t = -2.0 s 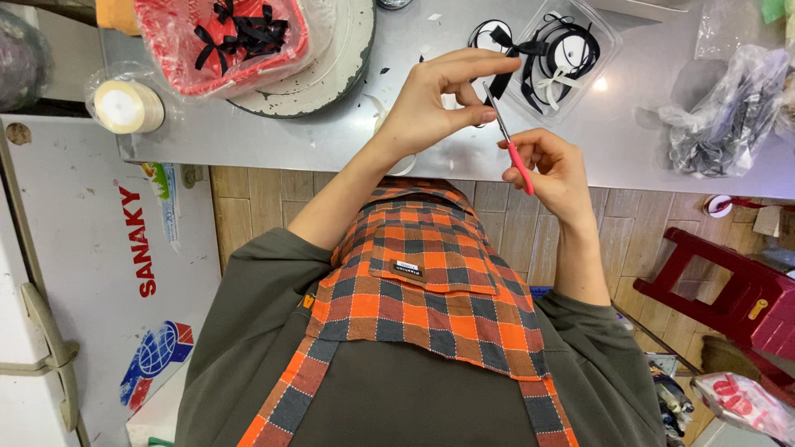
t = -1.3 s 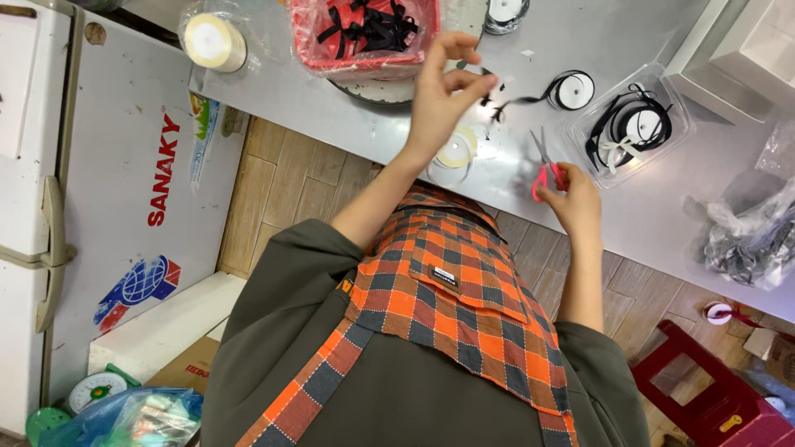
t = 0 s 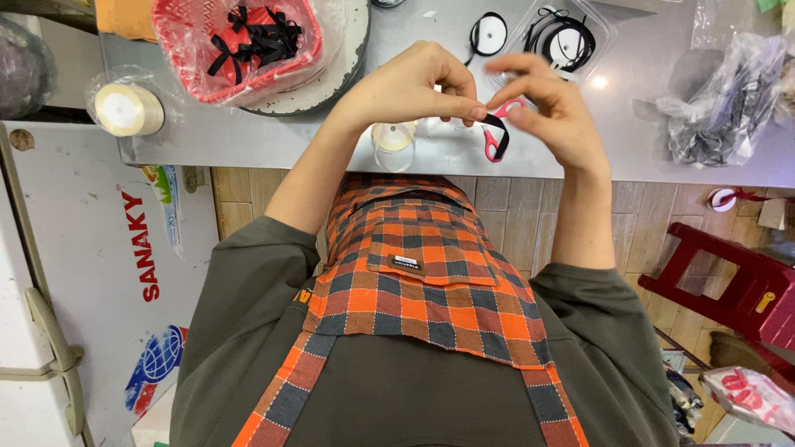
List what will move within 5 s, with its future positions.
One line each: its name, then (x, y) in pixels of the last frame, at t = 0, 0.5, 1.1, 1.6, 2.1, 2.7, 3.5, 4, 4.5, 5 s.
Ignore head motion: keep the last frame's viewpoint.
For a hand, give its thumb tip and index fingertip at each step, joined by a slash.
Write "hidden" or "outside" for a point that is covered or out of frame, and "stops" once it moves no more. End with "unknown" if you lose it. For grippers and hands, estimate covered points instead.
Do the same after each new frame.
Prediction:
black ribbon bow: (497, 128) (567, 104) (610, 130) (626, 151) (613, 153) (564, 140) (572, 155) (611, 157) (604, 132) (584, 134)
left hand: (481, 115)/(468, 117) (514, 104)/(507, 107) (582, 128)/(598, 126) (601, 151)/(626, 141) (595, 156)/(627, 142) (554, 141)/(585, 133) (567, 141)/(567, 101) (585, 153)/(599, 124) (580, 109)/(578, 99) (581, 146)/(606, 78)
right hand: (510, 119)/(503, 107) (630, 102)/(599, 118) (613, 156)/(613, 155) (618, 175)/(620, 169) (619, 153)/(607, 146) (564, 153)/(553, 136) (600, 169)/(582, 160) (601, 152)/(622, 166) (617, 158)/(626, 165) (608, 159)/(620, 168)

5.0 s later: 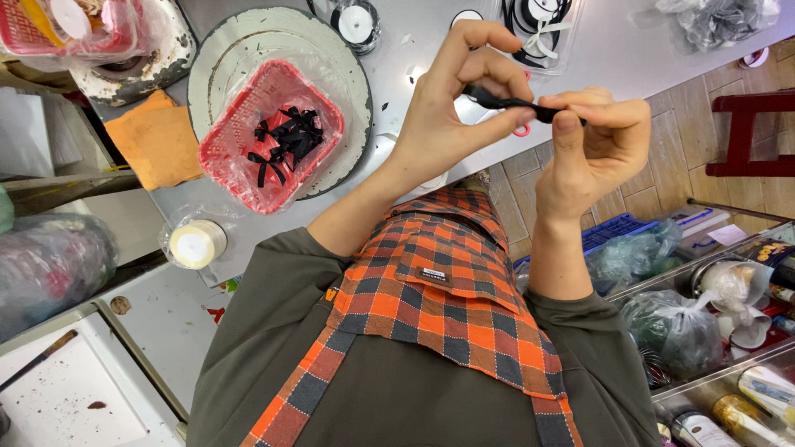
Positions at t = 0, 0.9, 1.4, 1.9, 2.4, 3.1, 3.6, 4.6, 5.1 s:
black ribbon bow: (522, 107) (525, 104) (562, 86) (539, 101) (526, 103) (541, 106) (549, 98) (530, 103) (535, 106)
left hand: (529, 116)/(510, 49) (519, 110)/(505, 53) (513, 133)/(518, 55) (514, 97)/(538, 74) (506, 85)/(511, 68) (516, 93)/(508, 90) (522, 105)/(502, 63) (513, 94)/(507, 90) (512, 95)/(502, 96)
right hand: (564, 114)/(586, 112) (520, 107)/(533, 99) (568, 93)/(570, 90) (531, 103)/(548, 104) (542, 116)/(567, 83) (570, 93)/(578, 83) (579, 84)/(587, 76) (548, 97)/(559, 105) (556, 106)/(568, 130)

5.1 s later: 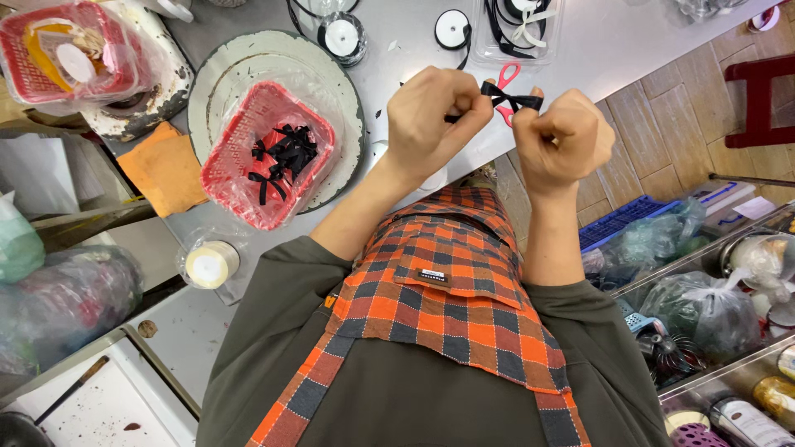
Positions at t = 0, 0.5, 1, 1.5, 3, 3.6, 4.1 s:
red-handled scissors: (499, 97) (499, 97) (499, 97) (499, 97) (499, 97) (501, 113) (536, 144)
black ribbon bow: (507, 99) (528, 107) (520, 111) (530, 79) (511, 61) (473, 38) (483, 41)
left hand: (482, 91)/(470, 93) (502, 112)/(481, 69) (492, 100)/(481, 54) (527, 110)/(517, 86) (502, 103)/(479, 72) (470, 90)/(480, 63) (473, 108)/(488, 61)
right hand: (531, 97)/(544, 120) (548, 85)/(563, 114) (545, 120)/(554, 92) (539, 90)/(537, 91) (547, 62)/(555, 40) (514, 123)/(515, 105) (532, 177)/(530, 134)

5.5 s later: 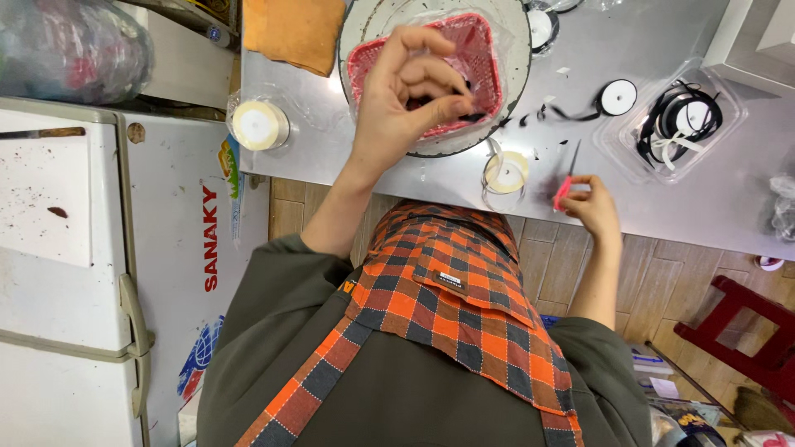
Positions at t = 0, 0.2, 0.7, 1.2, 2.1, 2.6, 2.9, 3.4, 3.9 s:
red-handled scissors: (568, 180) (558, 183) (588, 187) stops
black ribbon bow: (547, 114) (534, 112) (646, 162) (653, 155) (625, 150) (684, 244) (706, 243) (735, 260) (738, 273)
white spool of black ribbon: (617, 97) (617, 97) (617, 97) (617, 97) (643, 156) (740, 180) stops
left hand: (466, 104)/(446, 54) (524, 115)/(512, 64) (649, 182)/(657, 149) (641, 136)/(643, 133) (636, 121)/(628, 113) (644, 92)/(632, 61) (715, 229)/(684, 227) (705, 220)/(685, 222) (707, 262)/(697, 255)
right hand: (558, 197)/(570, 180) (555, 188)/(572, 177) (611, 171)/(621, 171) (684, 169)/(685, 164) (630, 174)/(610, 178) (706, 270)/(691, 268) (722, 255)/(699, 262) (787, 309)/(735, 297) outside/(757, 300)

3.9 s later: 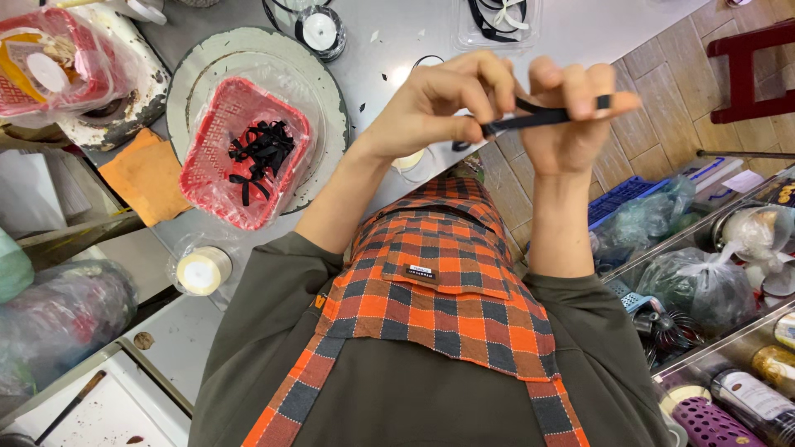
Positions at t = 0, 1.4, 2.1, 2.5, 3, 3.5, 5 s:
black ribbon bow: (537, 118) (516, 101) (510, 115) (501, 114) (525, 124) (518, 114) (515, 113)
left hand: (482, 141)/(482, 137) (505, 120)/(516, 94) (499, 122)/(519, 97) (493, 117)/(492, 84) (510, 133)/(488, 106) (499, 116)/(503, 102) (499, 115)/(486, 70)
right hand: (631, 107)/(591, 118) (509, 95)/(509, 92) (528, 118)/(513, 106) (514, 113)/(508, 100) (520, 120)/(542, 113) (531, 117)/(546, 107) (503, 115)/(515, 113)

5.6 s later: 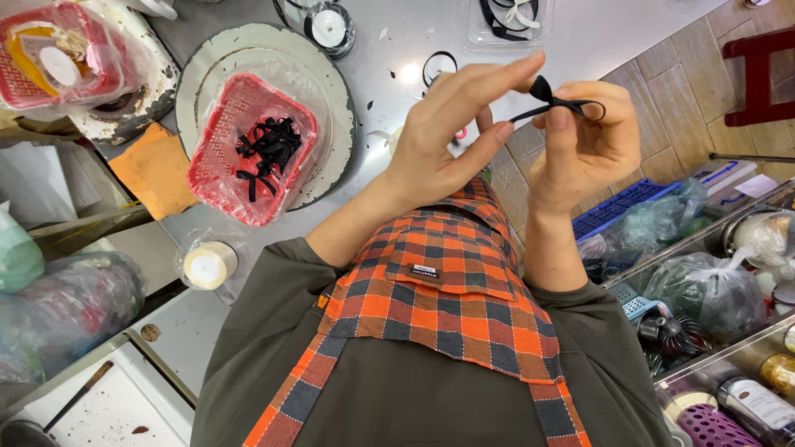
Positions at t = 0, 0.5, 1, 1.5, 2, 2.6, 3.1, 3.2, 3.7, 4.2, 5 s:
black ribbon bow: (554, 102) (520, 122) (512, 112) (524, 114) (523, 114) (514, 102) (512, 102) (516, 106) (518, 137) (536, 135) (514, 123)
left hand: (506, 128)/(525, 74) (496, 112)/(506, 94) (499, 92)/(495, 73) (508, 103)/(515, 87) (496, 105)/(511, 82) (510, 113)/(503, 79) (507, 111)/(477, 72) (512, 117)/(483, 79) (491, 139)/(506, 114) (494, 141)/(489, 98) (498, 145)/(509, 107)
right hand: (559, 106)/(574, 108) (511, 115)/(537, 124) (529, 116)/(538, 103) (549, 103)/(549, 88) (552, 102)/(555, 86) (542, 117)/(582, 121) (528, 132)/(570, 98) (536, 122)/(561, 88) (532, 111)/(534, 102) (559, 122)/(601, 125) (534, 106)/(572, 138)

